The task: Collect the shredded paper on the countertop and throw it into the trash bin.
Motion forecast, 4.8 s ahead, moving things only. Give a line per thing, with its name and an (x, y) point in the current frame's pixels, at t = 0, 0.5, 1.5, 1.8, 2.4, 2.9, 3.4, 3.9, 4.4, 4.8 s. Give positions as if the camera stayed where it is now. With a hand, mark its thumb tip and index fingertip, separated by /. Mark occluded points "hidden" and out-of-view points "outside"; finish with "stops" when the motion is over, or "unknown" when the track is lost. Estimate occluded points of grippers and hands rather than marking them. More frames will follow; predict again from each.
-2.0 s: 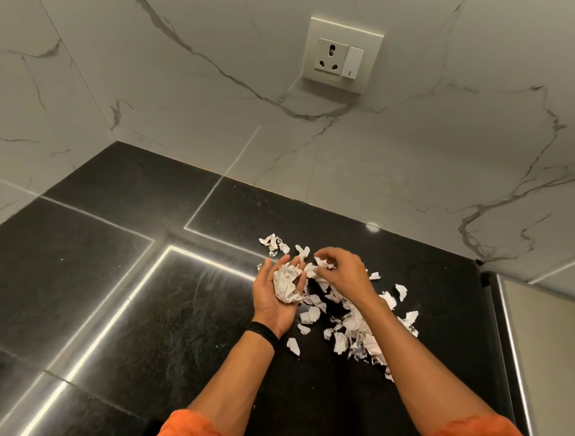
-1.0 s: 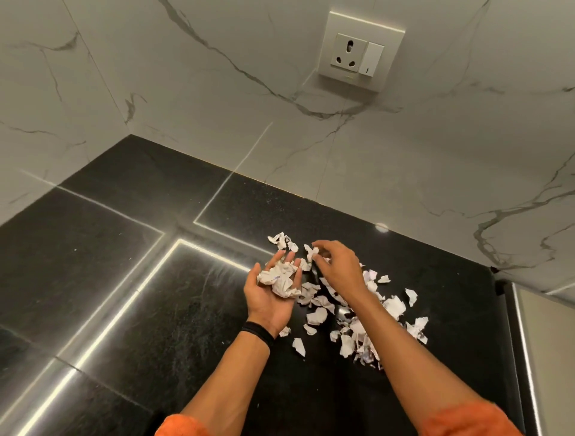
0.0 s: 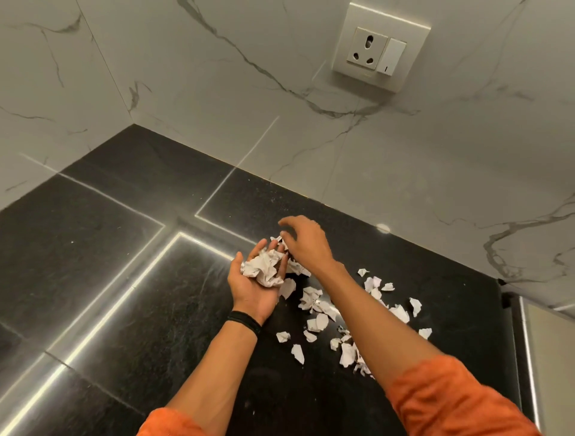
bunch of shredded white paper: (263, 267) (261, 268) (254, 275) (253, 276) (269, 285) (252, 292) (253, 294) (223, 304) (247, 303) (263, 297)
left hand: (244, 254)/(268, 245) (240, 253)/(264, 246) (235, 263)/(255, 251) (232, 266)/(252, 253) (254, 269)/(282, 259) (232, 279)/(254, 265) (233, 280)/(255, 268) (199, 294)/(223, 277) (222, 291)/(246, 278) (240, 282)/(266, 270)
right hand: (284, 232)/(280, 223) (292, 241)/(290, 241) (288, 263)/(280, 245) (291, 272)/(284, 261) (260, 267)/(262, 255) (292, 294)/(285, 287) (260, 271)/(260, 269) (262, 315)/(259, 289) (284, 295)/(281, 289) (268, 294)/(263, 284)

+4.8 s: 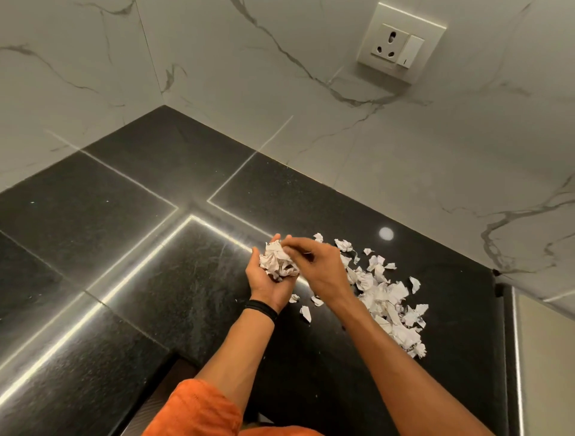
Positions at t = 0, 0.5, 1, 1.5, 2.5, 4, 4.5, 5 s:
bunch of shredded white paper: (278, 261) (266, 262) (273, 265) (275, 268) (286, 269) (297, 263) (280, 259) (278, 261)
left hand: (258, 246)/(282, 237) (243, 249)/(267, 240) (258, 251)/(280, 242) (255, 252)/(277, 244) (269, 254)/(292, 246) (282, 248)/(302, 243) (264, 245)/(285, 236) (260, 248)/(281, 241)
right hand: (287, 249)/(283, 241) (291, 307)/(289, 297) (283, 273)/(284, 268) (305, 314)/(300, 311) (335, 280)/(334, 276) (302, 260)/(308, 250) (301, 299)/(303, 289) (302, 268)/(302, 264)

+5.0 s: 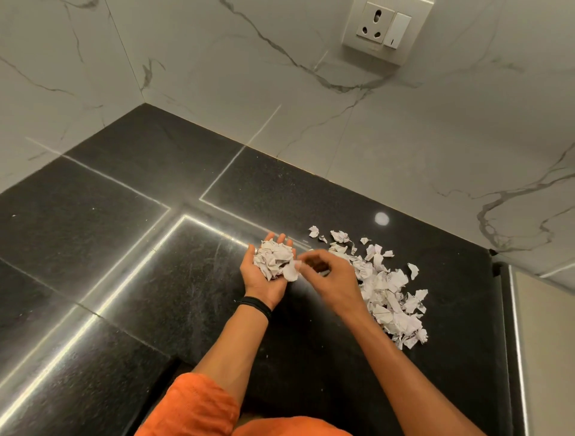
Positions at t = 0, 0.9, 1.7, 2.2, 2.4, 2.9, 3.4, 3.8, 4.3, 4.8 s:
bunch of shredded white paper: (274, 258) (277, 260) (288, 262) (282, 263) (285, 263) (275, 258) (279, 259) (288, 262) (283, 258) (292, 258)
left hand: (255, 246)/(276, 237) (264, 245)/(283, 236) (272, 246)/(291, 240) (267, 248)/(285, 238) (271, 248)/(288, 239) (262, 244)/(279, 234) (266, 244)/(284, 235) (275, 246)/(294, 238) (268, 244)/(287, 235) (287, 238)/(305, 235)
right hand: (299, 265)/(299, 260) (311, 278)/(308, 274) (319, 240)/(314, 235) (319, 256)/(316, 255) (310, 239)/(309, 236) (314, 279)/(312, 265) (313, 255)/(312, 251) (324, 230)/(318, 226) (315, 237)/(310, 235) (289, 243)/(288, 234)

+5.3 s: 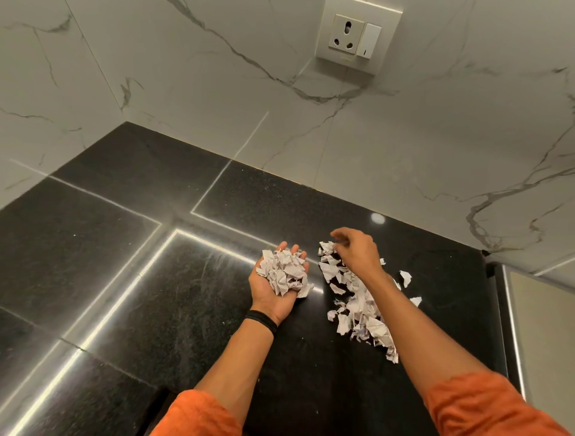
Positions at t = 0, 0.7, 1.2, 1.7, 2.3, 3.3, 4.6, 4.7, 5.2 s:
bunch of shredded white paper: (284, 271) (296, 268) (292, 267) (281, 269) (296, 270) (296, 273) (277, 268) (281, 268) (274, 268)
left hand: (269, 256)/(288, 247) (289, 251)/(306, 243) (279, 252)/(296, 244) (268, 253)/(285, 245) (285, 254)/(305, 245) (286, 254)/(307, 248) (266, 254)/(286, 246) (271, 253)/(289, 246) (261, 254)/(280, 245)
right hand: (337, 246)/(331, 235) (300, 248)/(295, 238) (334, 240)/(329, 229) (319, 257)/(313, 252) (317, 236)/(311, 232) (307, 246)/(306, 239) (318, 260)/(315, 256) (316, 250)/(317, 244) (303, 240)/(301, 236)

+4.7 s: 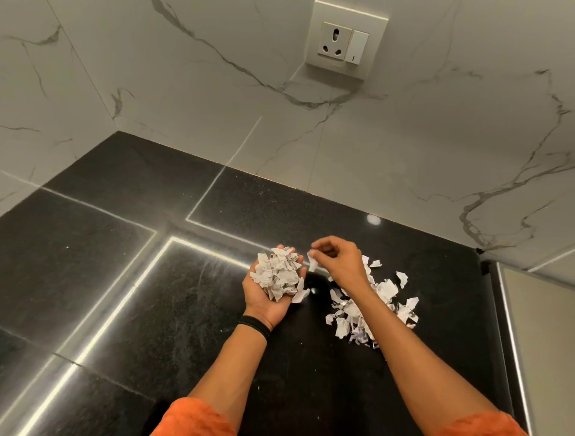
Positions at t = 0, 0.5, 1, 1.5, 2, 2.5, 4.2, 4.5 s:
bunch of shredded white paper: (278, 273) (271, 273) (252, 276) (272, 274) (279, 277) (290, 278) outside outside
left hand: (266, 259)/(285, 251) (257, 259)/(276, 249) (239, 263)/(257, 250) (260, 260)/(277, 250) (267, 262)/(285, 250) (279, 262)/(298, 254) outside outside
right hand: (311, 253)/(312, 247) (298, 245)/(296, 240) (295, 269)/(290, 268) (291, 256)/(287, 253) (339, 284)/(336, 271) (342, 242)/(341, 236) outside outside

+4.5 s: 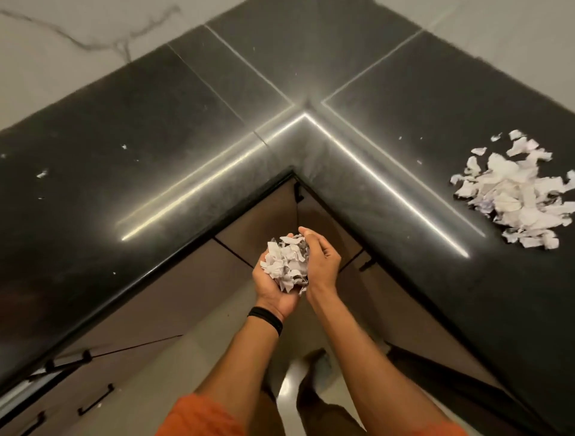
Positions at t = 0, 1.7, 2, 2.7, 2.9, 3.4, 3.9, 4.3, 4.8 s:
large white paper scrap: hidden hidden hidden hidden hidden (551, 223) (512, 177) (471, 170) (481, 170)
right hand: (304, 237)/(298, 233) (294, 256)/(293, 255) (298, 240)/(291, 234) (467, 239)/(459, 228) (515, 225)/(515, 216) (547, 219)/(551, 215) (533, 185)/(537, 182) (533, 194)/(537, 179) (511, 151)/(510, 148)

